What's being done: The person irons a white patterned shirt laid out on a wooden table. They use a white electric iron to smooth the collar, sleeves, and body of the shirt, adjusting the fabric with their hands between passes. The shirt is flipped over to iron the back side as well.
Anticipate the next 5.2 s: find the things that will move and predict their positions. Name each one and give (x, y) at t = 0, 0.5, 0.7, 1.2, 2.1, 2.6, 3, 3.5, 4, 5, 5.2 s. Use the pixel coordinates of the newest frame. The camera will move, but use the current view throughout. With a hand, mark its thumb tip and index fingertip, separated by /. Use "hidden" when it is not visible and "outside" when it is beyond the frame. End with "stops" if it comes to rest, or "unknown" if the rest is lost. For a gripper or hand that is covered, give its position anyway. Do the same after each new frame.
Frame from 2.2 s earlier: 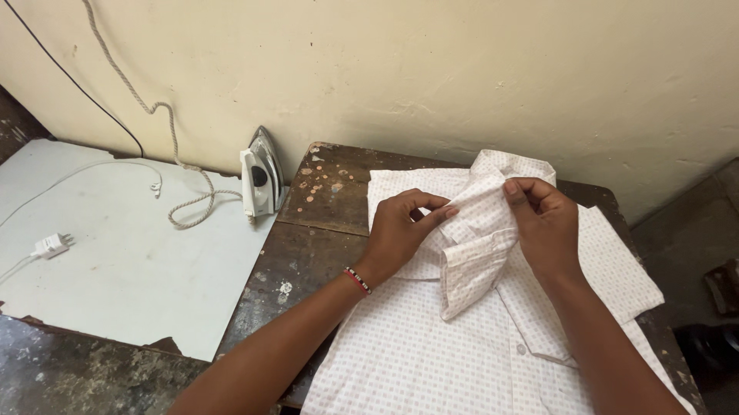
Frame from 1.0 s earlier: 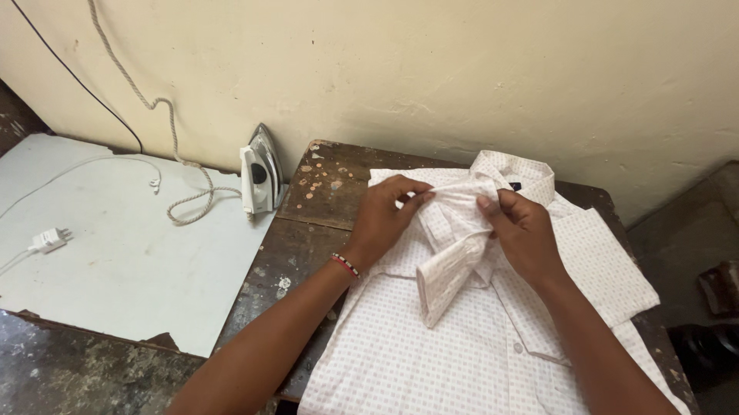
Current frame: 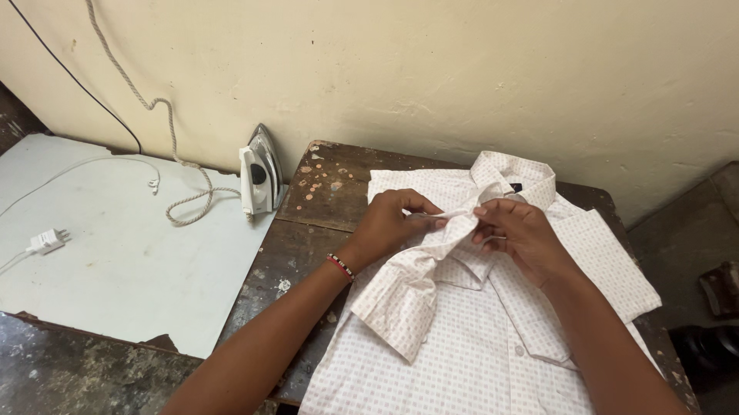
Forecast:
left hand: (440, 225)/(436, 222) (416, 199)/(416, 192) (415, 187)/(400, 203) (367, 157)/(368, 167) (370, 182)/(363, 174) (373, 207)/(362, 178) (373, 213)/(369, 176) (406, 220)/(381, 165) (403, 220)/(361, 166) (366, 186)/(326, 139) (309, 161)/(271, 145)
right hand: (483, 210)/(478, 219) (498, 204)/(489, 216) (502, 200)/(502, 202) (498, 201)/(494, 199) (521, 189)/(517, 178) (510, 197)/(514, 200) (514, 205)/(517, 201) (500, 216)/(528, 196) (440, 250)/(471, 201) (437, 245)/(488, 173) (442, 246)/(494, 174)

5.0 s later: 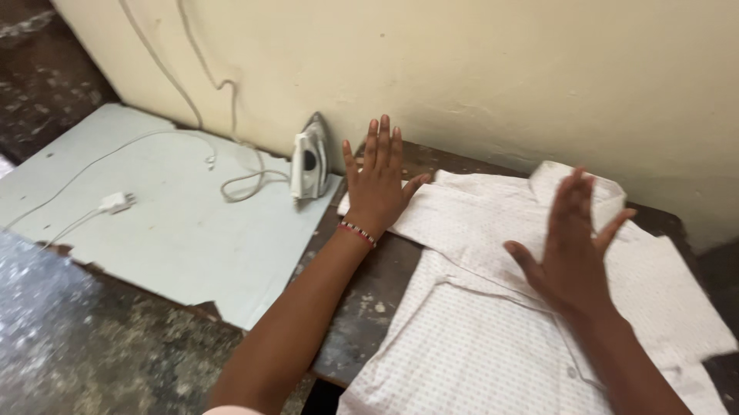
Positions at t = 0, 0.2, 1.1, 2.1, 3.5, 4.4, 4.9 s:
white electric iron: (309, 160) (309, 160) (310, 154) (461, 198) (458, 203) (474, 226) (432, 180)
left hand: (431, 177)/(397, 126) (373, 146)/(336, 126) (303, 154)/(292, 156) (506, 162)/(470, 168) (511, 179)/(492, 184) (526, 208)/(505, 209) (466, 138)/(447, 144)
right hand: (505, 244)/(572, 177) (509, 246)/(578, 179) (503, 242)/(534, 194) (561, 220)/(568, 205) (553, 230)/(562, 205) (561, 222)/(571, 208) (544, 231)/(558, 206)

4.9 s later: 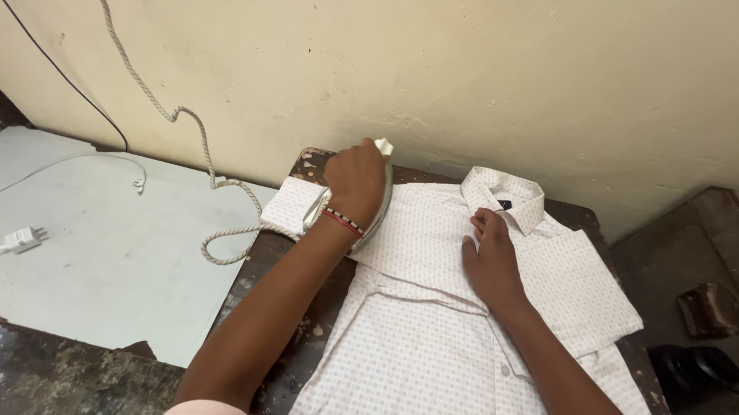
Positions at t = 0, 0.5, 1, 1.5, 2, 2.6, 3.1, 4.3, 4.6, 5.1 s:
white patterned shirt: (471, 325) (471, 325) (471, 325) (471, 325) (471, 325) (471, 325) (471, 325) (471, 351) (466, 358) (476, 351)
white electric iron: (357, 198) (418, 237) (359, 192) (306, 153) (205, 151) (209, 178) (225, 171) (262, 196) stops
left hand: (388, 155)/(371, 162) (467, 215)/(447, 214) (380, 148)/(362, 156) (331, 97)/(313, 112) (216, 125)/(206, 125) (223, 168)/(216, 169) (235, 170)/(225, 169) (440, 261)/(450, 240) (353, 163)/(364, 178) (301, 175)/(308, 173)
right hand: (469, 238)/(478, 213) (493, 231)/(495, 213) (486, 236)/(485, 215) (457, 234)/(478, 210) (458, 237)/(477, 217) (474, 233)/(493, 219) (465, 239)/(481, 220) (458, 249)/(480, 222) (492, 323)/(527, 286) (686, 272)/(666, 268)

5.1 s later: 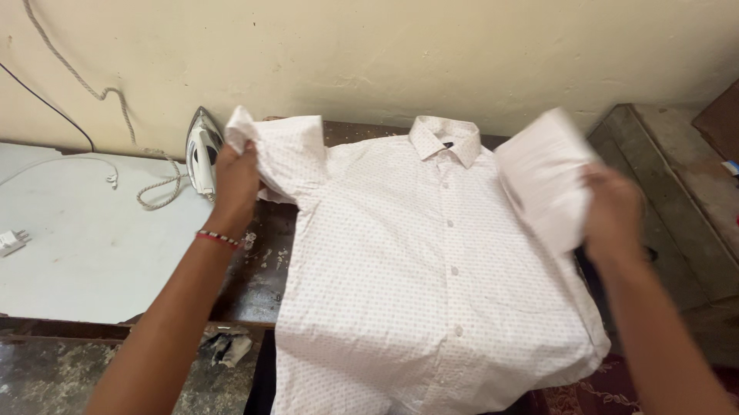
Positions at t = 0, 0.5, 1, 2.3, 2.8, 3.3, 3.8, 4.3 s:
white patterned shirt: (433, 271) (440, 272) (436, 271) outside (418, 211) (411, 213) (406, 239) (420, 243)
left hand: (251, 144)/(259, 143) (266, 164)/(262, 111) (348, 173)/(328, 136) outside (285, 255)/(293, 243) (326, 271)/(334, 266) (377, 261)/(365, 246) (403, 201)/(391, 166)
right hand: (591, 170)/(578, 172) (653, 198)/(646, 193) (494, 192)/(506, 172) outside (540, 284)/(528, 268) (549, 289)/(528, 274) (509, 214)/(526, 195) (648, 197)/(629, 196)

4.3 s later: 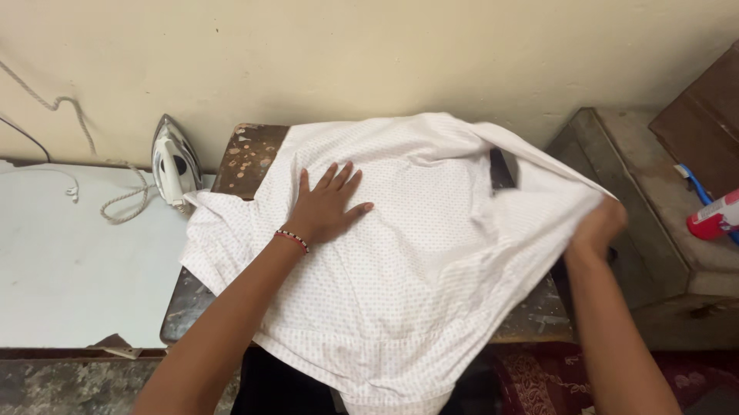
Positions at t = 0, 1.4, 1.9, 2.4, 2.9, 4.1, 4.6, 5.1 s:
white patterned shirt: (393, 248) (394, 239) (388, 238) (387, 241) (384, 245) (384, 235) (377, 229) (380, 227)
left hand: (370, 207)/(357, 172) (358, 201)/(337, 169) (359, 209)/(342, 176) (359, 208)/(342, 175) (357, 209)/(339, 176) (315, 149)/(298, 128) (300, 208)/(286, 174) (300, 177)/(286, 151)
right hand: (605, 191)/(588, 191) (513, 154)/(525, 141) (446, 133)/(455, 125) (445, 135)/(442, 133) (472, 124)/(466, 142) (452, 175)/(465, 153) (436, 220)/(439, 193) (426, 190)/(427, 165)

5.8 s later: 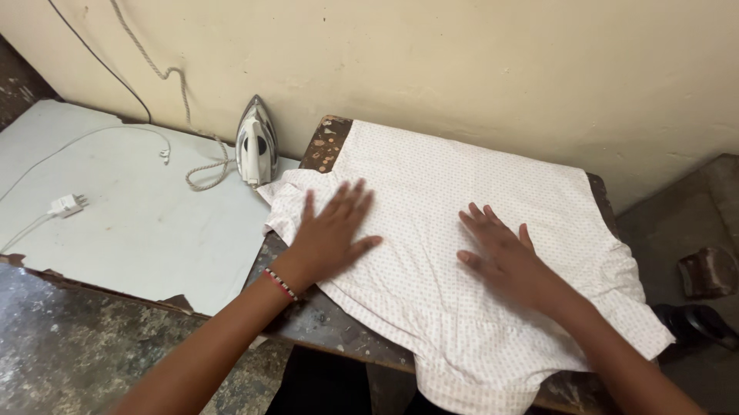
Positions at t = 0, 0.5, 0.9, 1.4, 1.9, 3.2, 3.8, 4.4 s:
left hand: (379, 237)/(368, 192) (335, 232)/(309, 193) (294, 249)/(287, 216) (316, 300)/(312, 290) (319, 304)/(321, 292) (370, 296)/(366, 292) (380, 320)/(381, 268) (346, 288)/(339, 236)
right hand: (465, 256)/(468, 218) (521, 271)/(536, 237) (555, 290)/(570, 267) (573, 345)/(582, 339) (575, 333)/(582, 337) (564, 361)/(564, 356) (522, 367)/(505, 310) (549, 311)/(577, 274)

